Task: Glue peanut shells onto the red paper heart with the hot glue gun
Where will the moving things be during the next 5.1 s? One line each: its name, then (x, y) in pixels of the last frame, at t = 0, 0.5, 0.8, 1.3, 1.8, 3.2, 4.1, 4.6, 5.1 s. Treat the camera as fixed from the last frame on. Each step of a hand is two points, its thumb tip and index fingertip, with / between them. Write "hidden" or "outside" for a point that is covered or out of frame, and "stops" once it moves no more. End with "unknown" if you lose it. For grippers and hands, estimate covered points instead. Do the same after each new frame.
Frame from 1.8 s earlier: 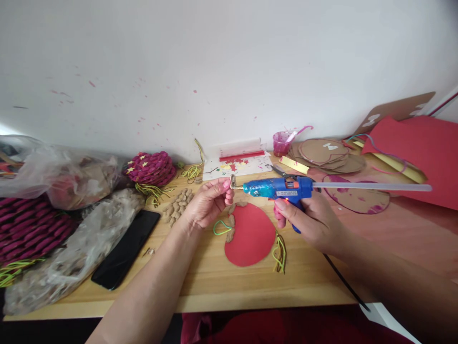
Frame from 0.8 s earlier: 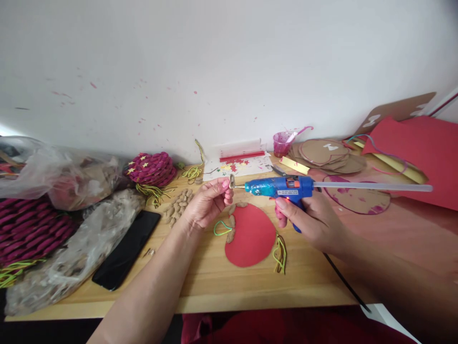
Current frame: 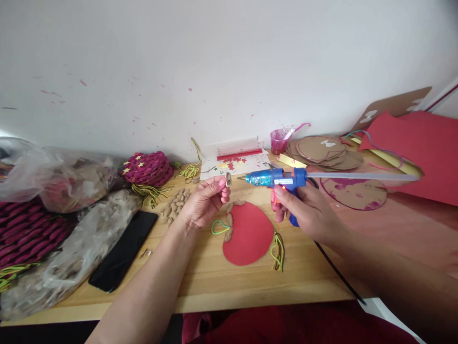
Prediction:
peanut shell: (228, 180) (254, 202) (258, 204) (259, 203) (258, 203) (253, 201) stops
left hand: (228, 181)/(224, 187) (248, 206)/(253, 204) (252, 208)/(256, 209) (252, 206)/(253, 206) (253, 207)/(253, 207) (245, 204)/(252, 199) (245, 201)/(250, 206) stops
right hand: (272, 185)/(277, 202) (279, 173)/(276, 191) (278, 180)/(272, 198) (278, 180)/(274, 199) (276, 181)/(274, 202) (277, 182)/(272, 198) (276, 180)/(270, 196) (276, 181)/(274, 199) (273, 181)/(271, 195)

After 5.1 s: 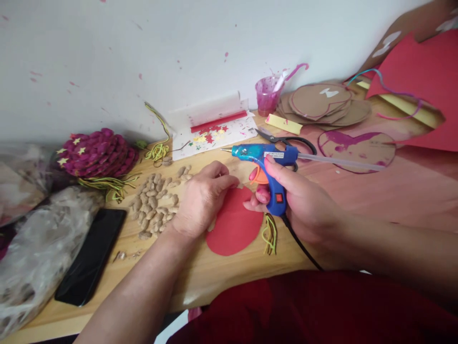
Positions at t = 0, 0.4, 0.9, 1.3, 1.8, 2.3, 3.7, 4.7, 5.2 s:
blue hot glue gun: (267, 156) (277, 142) (278, 139) (270, 143) (272, 149) (272, 163) (271, 143) stops
left hand: (230, 180)/(237, 184) (227, 179)/(237, 177) (228, 186)/(240, 183) (231, 187)/(242, 187) (229, 183)/(236, 185) (227, 182)/(236, 185) (167, 162)/(172, 164) (163, 163)/(165, 176) (155, 183)/(164, 176)
right hand: (260, 153)/(259, 172) (269, 134)/(270, 156) (272, 127)/(272, 157) (257, 140)/(264, 160) (268, 162)/(288, 173) (270, 176)/(292, 182) (263, 150)/(278, 166) (264, 142)/(274, 165) (268, 143)/(267, 164)

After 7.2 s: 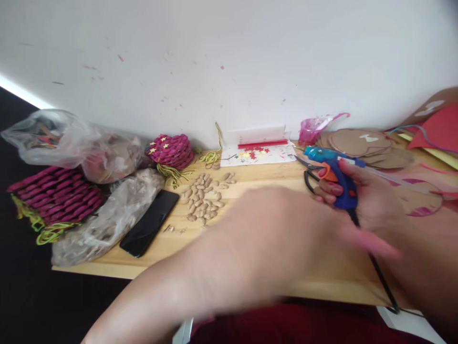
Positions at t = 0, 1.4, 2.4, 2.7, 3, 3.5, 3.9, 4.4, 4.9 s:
blue hot glue gun: (333, 160) (334, 160) (333, 159) (334, 159) (333, 160) (328, 163) (326, 165) (333, 168) (331, 175)
peanut shell: hidden hidden hidden hidden hidden hidden hidden (254, 170) (264, 176)
left hand: (298, 205)/(300, 219) (215, 182)/(221, 182) (227, 178)/(232, 180) (230, 179)/(233, 180) (229, 178)/(233, 180) (230, 180)/(233, 182) (230, 181)/(232, 182) (258, 172)/(251, 172) (266, 176)/(259, 180)
right hand: (336, 160)/(332, 174) (329, 164)/(327, 175) (328, 166)/(331, 179) (329, 164)/(335, 179) (328, 165)/(331, 180) (323, 169)/(322, 179) (323, 171)/(320, 183) (333, 175)/(320, 192) (326, 185)/(325, 210)

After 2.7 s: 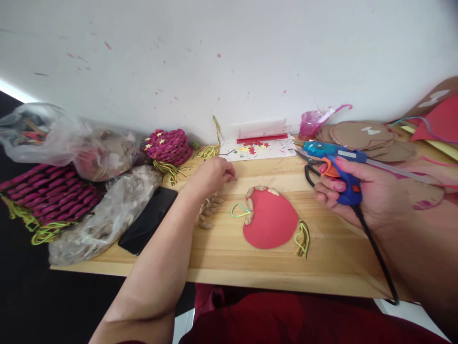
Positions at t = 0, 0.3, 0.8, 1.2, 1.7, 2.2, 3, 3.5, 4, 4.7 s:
blue hot glue gun: (336, 153) (335, 154) (330, 157) (328, 160) (336, 162) (333, 170) (330, 170) stops
peanut shell: hidden hidden hidden hidden (253, 166) (264, 172) (265, 173) (266, 173) (264, 172) (261, 168)
left hand: (228, 176)/(232, 177) (228, 174)/(231, 176) (228, 176)/(231, 179) (229, 177)/(231, 178) (258, 168)/(250, 168) (265, 172)/(258, 176) (267, 172)/(260, 178) (267, 173)/(261, 178) (266, 173)/(259, 177) (263, 168)/(257, 172)
right hand: (330, 159)/(336, 174) (329, 160)/(333, 174) (325, 164)/(323, 174) (325, 166)/(322, 179) (336, 170)/(321, 187) (329, 180)/(327, 206) (322, 181)/(327, 206) (322, 181)/(326, 206) (321, 181)/(324, 204) (322, 185)/(326, 210)

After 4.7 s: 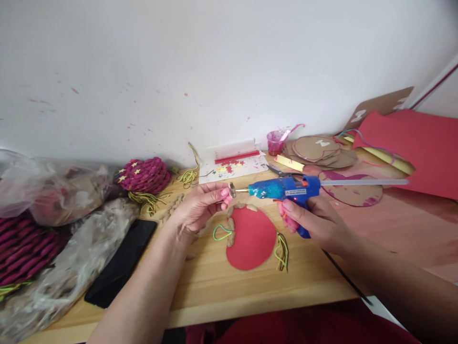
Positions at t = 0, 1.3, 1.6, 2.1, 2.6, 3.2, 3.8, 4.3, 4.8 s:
blue hot glue gun: (287, 189) (284, 192) (283, 191) (295, 174) (296, 182) (294, 187) stops
peanut shell: (232, 190) (230, 187) (229, 187) (255, 207) (268, 215) (269, 214) (267, 216) stops
left hand: (232, 191)/(230, 193) (229, 189)/(226, 190) (230, 190)/(226, 191) (253, 210)/(252, 205) (262, 220)/(269, 216) (258, 222)/(265, 214) (257, 219)/(263, 215) (256, 220)/(265, 215) (250, 209)/(258, 209)
right hand: (281, 201)/(291, 223) (278, 203)/(292, 227) (277, 203)/(292, 226) (291, 173)/(287, 191) (296, 180)/(295, 206) (295, 186)/(286, 212) (293, 189)/(290, 216) (291, 189)/(288, 216) (290, 188)/(287, 214)

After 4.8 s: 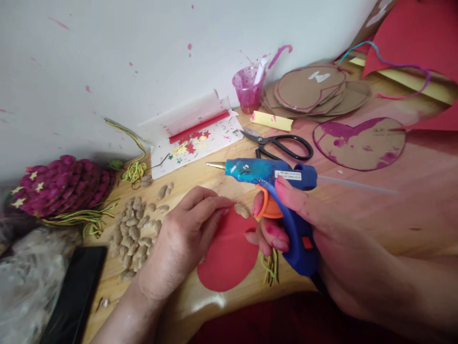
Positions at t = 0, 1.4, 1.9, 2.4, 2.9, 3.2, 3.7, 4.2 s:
blue hot glue gun: (274, 175) (270, 177) (266, 175) (279, 157) (266, 160) (261, 161) (259, 159) (251, 162)
left hand: (220, 209)/(232, 204) (244, 229)/(249, 221) (240, 233)/(245, 221) (236, 234)/(245, 223) (238, 232)/(243, 223) stops
right hand: (272, 178)/(270, 221) (269, 175)/(275, 218) (262, 174)/(269, 212) (280, 150)/(271, 185) (265, 158)/(261, 184) (261, 159)/(257, 184) (259, 159)/(253, 180) (254, 162)/(249, 187)

